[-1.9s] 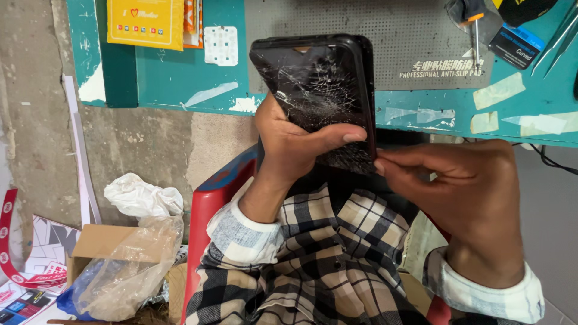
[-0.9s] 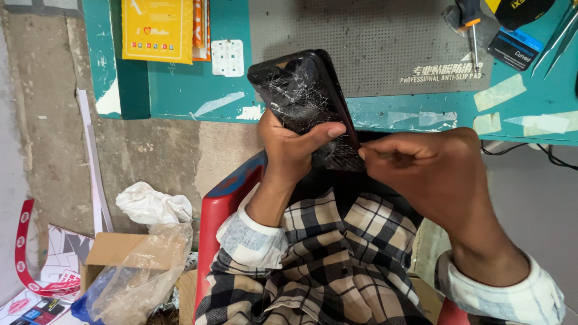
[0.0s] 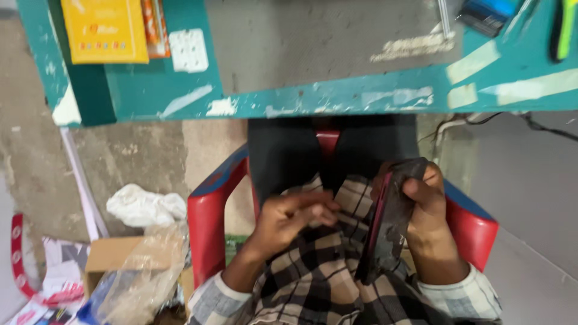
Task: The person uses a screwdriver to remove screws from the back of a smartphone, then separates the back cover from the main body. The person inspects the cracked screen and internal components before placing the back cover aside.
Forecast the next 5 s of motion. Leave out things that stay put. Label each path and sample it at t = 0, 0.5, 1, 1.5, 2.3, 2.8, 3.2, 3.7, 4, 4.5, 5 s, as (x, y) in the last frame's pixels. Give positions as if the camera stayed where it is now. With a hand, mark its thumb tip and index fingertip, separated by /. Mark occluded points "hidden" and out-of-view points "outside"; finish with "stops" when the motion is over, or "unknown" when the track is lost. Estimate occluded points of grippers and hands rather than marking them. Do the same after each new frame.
smartphone with cracked screen: (390, 217) (365, 229) (367, 230) (368, 230) (369, 230) (369, 230) (370, 230) (374, 227) (378, 225) (391, 219) (400, 216)
left hand: (319, 205)/(332, 195) (349, 207)/(354, 200) (351, 213)/(356, 210) (351, 212)/(356, 207) (352, 215)/(358, 205) (351, 214)/(358, 206) (353, 218)/(358, 207) (357, 225)/(361, 203) (357, 233)/(363, 213) (353, 243)/(361, 225) (351, 244)/(362, 228)
right hand: (408, 187)/(390, 186) (382, 197)/(369, 195) (389, 208)/(376, 205) (387, 210)/(378, 207) (396, 210)/(387, 210) (398, 210)/(389, 211) (396, 211)/(386, 211) (399, 208)/(380, 215) (407, 202)/(384, 210) (424, 198)/(393, 203) (446, 198)/(412, 194)

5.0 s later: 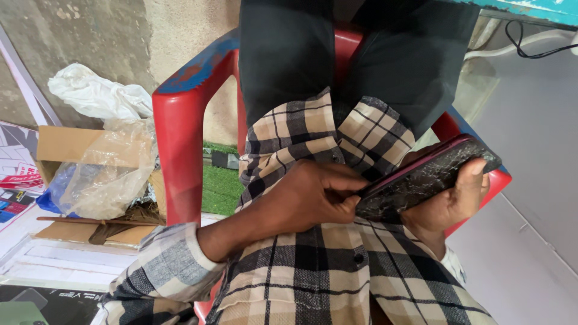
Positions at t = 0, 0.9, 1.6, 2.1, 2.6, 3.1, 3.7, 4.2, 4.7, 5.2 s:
smartphone with cracked screen: (424, 179) (443, 178) (493, 171) outside outside outside outside outside (484, 27) (347, 188)
left hand: (356, 204)/(373, 186) (359, 204)/(386, 176) (382, 198)/(428, 166) (428, 171)/(462, 131) (424, 168)/(448, 131) (434, 149)/(449, 103) (475, 121)/(503, 65) (478, 114)/(506, 49) (344, 53)/outside (308, 157)/(338, 146)
right hand: (488, 165)/(442, 151) (520, 173)/(464, 162) outside/(527, 149) outside outside outside outside outside (566, 75)/outside (356, 181)/(349, 160)

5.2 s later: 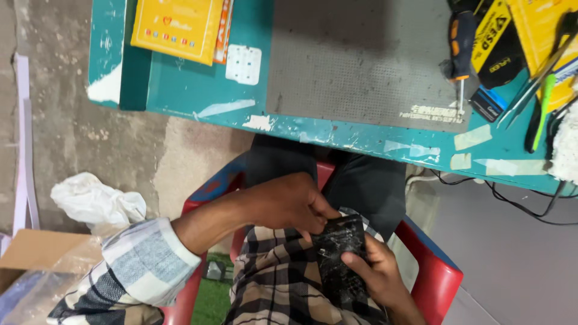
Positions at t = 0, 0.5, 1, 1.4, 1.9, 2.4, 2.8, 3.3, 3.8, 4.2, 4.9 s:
smartphone with cracked screen: (343, 260) (350, 262) (360, 255) (366, 253) (375, 249) (386, 244) (408, 246) (427, 242) (432, 238) (430, 236) (440, 232)
left hand: (320, 230)/(339, 223) (329, 237)/(355, 223) (346, 229)/(361, 209) (352, 228)/(364, 206) (348, 252)/(358, 232) (348, 264)/(359, 235) (360, 272)/(380, 238) (361, 274)/(386, 239) (361, 268)/(378, 246) (361, 271)/(379, 242) (372, 253)/(381, 227)
right hand: (348, 258)/(341, 241) (355, 257)/(349, 239) (364, 248)/(363, 230) (372, 248)/(372, 230) (385, 247)/(384, 228) (399, 245)/(394, 228) (419, 251)/(404, 239) (443, 253)/(427, 236) (425, 245)/(446, 249) (442, 252)/(445, 234) (465, 252)/(468, 222)

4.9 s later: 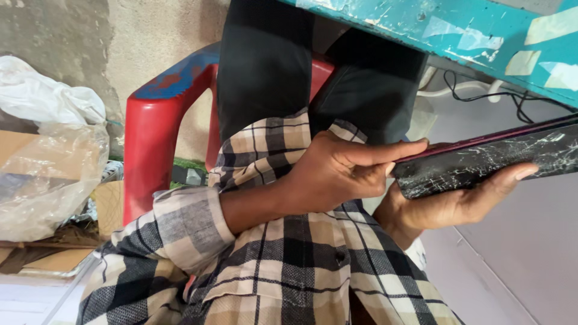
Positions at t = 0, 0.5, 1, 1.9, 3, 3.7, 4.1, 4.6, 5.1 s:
smartphone with cracked screen: (492, 158) (509, 154) (508, 157) (355, 199) (336, 197) (337, 195) (340, 158) (319, 144) (309, 152)
left hand: (390, 183)/(413, 148) (403, 170)/(432, 135) (398, 167)/(423, 132) (308, 197)/(336, 174) (295, 199)/(318, 171) (290, 200)/(312, 179) (299, 131)/(309, 114) (324, 157)/(311, 94) (309, 159)/(304, 97)
right hand: (513, 185)/(523, 146) (471, 165)/(524, 167) (475, 167)/(527, 169) (398, 195)/(376, 190) (367, 195)/(355, 188) (369, 191)/(358, 182) (367, 175)/(359, 153) (323, 189)/(331, 143) (317, 196)/(322, 146)

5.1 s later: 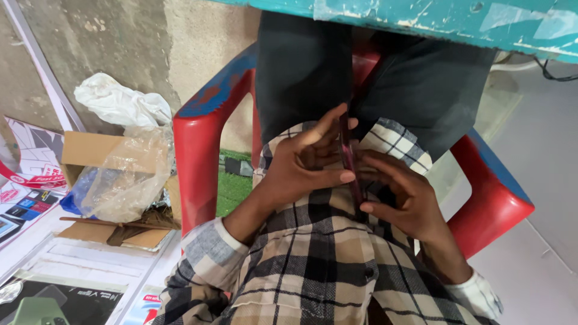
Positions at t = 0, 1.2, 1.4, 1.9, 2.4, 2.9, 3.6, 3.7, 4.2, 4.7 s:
smartphone with cracked screen: (350, 164) (332, 173) (334, 184) (405, 127) outside outside outside outside hidden hidden
black phone back cover: hidden (354, 152) (362, 160) (430, 36) outside outside stops
left hand: (349, 175)/(343, 106) (315, 162)/(323, 99) (324, 196)/(325, 107) (402, 123)/outside outside outside outside outside unknown
right hand: (361, 209)/(366, 154) (378, 203)/(386, 194) (392, 220)/(400, 212) (502, 159)/(509, 138) outside outside outside outside unknown

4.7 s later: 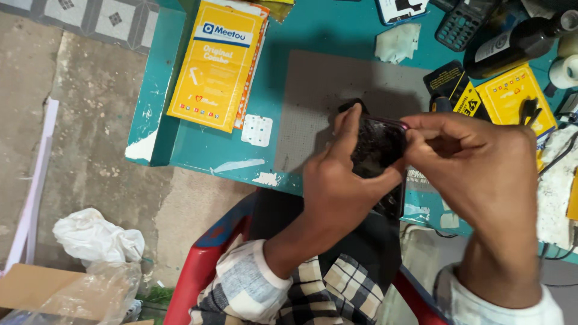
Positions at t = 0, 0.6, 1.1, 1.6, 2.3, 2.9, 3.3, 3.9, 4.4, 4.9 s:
smartphone with cracked screen: (381, 161) (399, 159) (401, 163) (389, 154) (381, 144) (384, 140) (392, 145) (396, 141) (390, 143) (388, 139)
left hand: (401, 163)/(354, 104) (413, 171)/(369, 113) (416, 174)/(372, 116) (412, 153)/(358, 94) (400, 126)/(345, 97) (407, 121)/(349, 94) (362, 100)/(358, 110) (359, 100)/(355, 110) (345, 109)/(346, 114) (343, 111)/(351, 114)
right hand: (410, 136)/(414, 118) (442, 159)/(438, 137) (429, 153)/(438, 142) (426, 148)/(442, 113) (436, 184)/(417, 164) (402, 171)/(417, 147) (420, 153)/(423, 137) (430, 129)/(422, 122) (426, 122)/(417, 120) (430, 117)/(419, 119)

